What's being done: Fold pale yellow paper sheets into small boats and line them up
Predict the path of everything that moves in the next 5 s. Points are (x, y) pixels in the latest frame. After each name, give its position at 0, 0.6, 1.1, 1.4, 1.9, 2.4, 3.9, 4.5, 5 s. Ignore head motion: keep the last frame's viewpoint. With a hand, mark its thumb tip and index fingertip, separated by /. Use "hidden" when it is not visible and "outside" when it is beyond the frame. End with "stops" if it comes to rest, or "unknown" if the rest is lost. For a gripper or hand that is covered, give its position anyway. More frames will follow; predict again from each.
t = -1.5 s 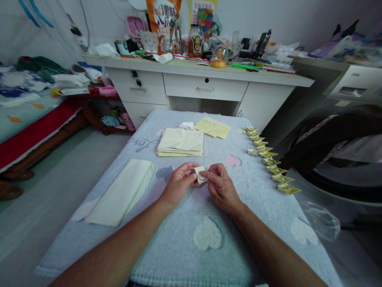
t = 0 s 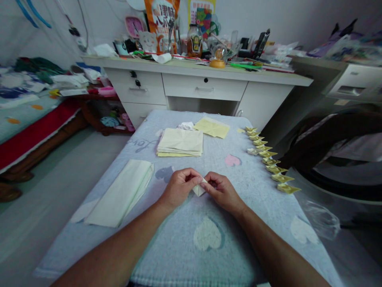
left hand: (202, 178)/(201, 181) (202, 177)/(199, 182) (201, 176)/(201, 179) (199, 173)/(198, 177) (200, 179)/(200, 177) (193, 191)/(199, 186) (194, 184)/(192, 187) (197, 187)/(197, 186) (199, 187)/(197, 190)
right hand: (202, 184)/(205, 190) (200, 188)/(203, 186) (199, 189)/(203, 177) (211, 189)/(205, 176) (211, 191)/(204, 187) (207, 192)/(203, 190) (204, 183)/(206, 186) (203, 186)/(205, 186) (201, 188)/(202, 189)

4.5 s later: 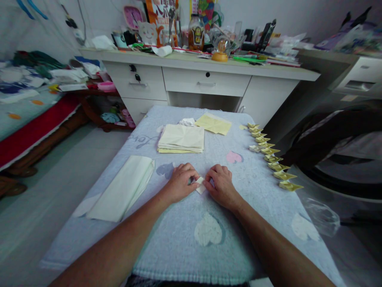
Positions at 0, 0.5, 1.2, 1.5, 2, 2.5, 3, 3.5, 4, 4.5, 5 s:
left hand: (198, 183)/(198, 182) (200, 183)/(199, 186) (200, 183)/(197, 187) (199, 183)/(199, 186) (201, 182)/(197, 186) (197, 182)/(194, 184) (196, 180)/(192, 183) (195, 181)/(190, 181) (196, 177)/(201, 176) (196, 176)/(201, 175) (196, 180)/(197, 173)

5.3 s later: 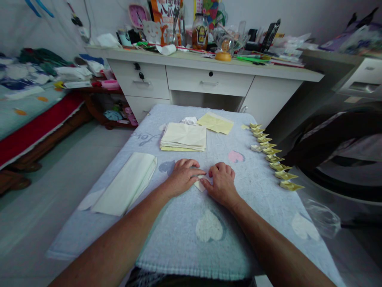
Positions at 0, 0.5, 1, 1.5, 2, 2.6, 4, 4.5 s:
small folded pale yellow paper: (200, 183) (202, 182) (203, 177) (210, 174) (205, 168) (207, 171) (204, 177) (204, 175)
left hand: (198, 178)/(206, 175) (197, 178)/(205, 173) (202, 174)/(204, 169) (205, 173)/(203, 171) (201, 166)/(198, 165) (202, 173)/(202, 172) (201, 182)/(203, 183) (202, 180)/(200, 183)
right hand: (202, 180)/(209, 176) (213, 180)/(214, 173) (205, 178)/(208, 177) (205, 178)/(207, 181) (205, 177)/(206, 176) (212, 174)/(211, 175) (208, 182)/(203, 181) (207, 179)/(207, 180)

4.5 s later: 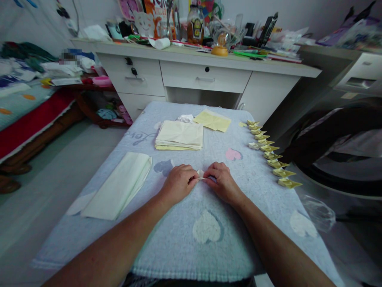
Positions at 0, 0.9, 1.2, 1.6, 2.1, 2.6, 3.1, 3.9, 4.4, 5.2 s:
left hand: (199, 179)/(197, 183) (196, 177)/(193, 179) (195, 175)/(192, 179) (195, 176)/(192, 179) (195, 175)/(192, 179) (195, 176)/(201, 172) (196, 176)/(201, 172) (199, 177)/(198, 173) (200, 174)/(202, 170) (202, 175)/(200, 176)
right hand: (204, 179)/(204, 179) (205, 174)/(206, 177) (205, 174)/(207, 177) (205, 173)/(208, 176) (205, 174)/(208, 176) (204, 174)/(208, 175) (200, 175)/(207, 168) (205, 176)/(207, 175) (205, 176)/(205, 174) (205, 175)/(206, 177)

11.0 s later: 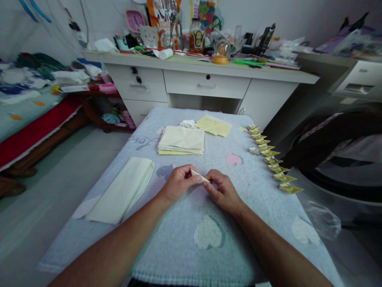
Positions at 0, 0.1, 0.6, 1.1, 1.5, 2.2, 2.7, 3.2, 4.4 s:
small folded pale yellow paper: (200, 176) (199, 177) (199, 176) (203, 179) (204, 180) (203, 178) (205, 180) (205, 187) (205, 181)
left hand: (201, 178)/(198, 179) (201, 177)/(197, 179) (202, 176)/(198, 179) (201, 174)/(201, 176) (201, 174)/(202, 178) (208, 182)/(206, 183) (208, 186)/(198, 192) (207, 192)/(196, 195) (202, 178)/(201, 175)

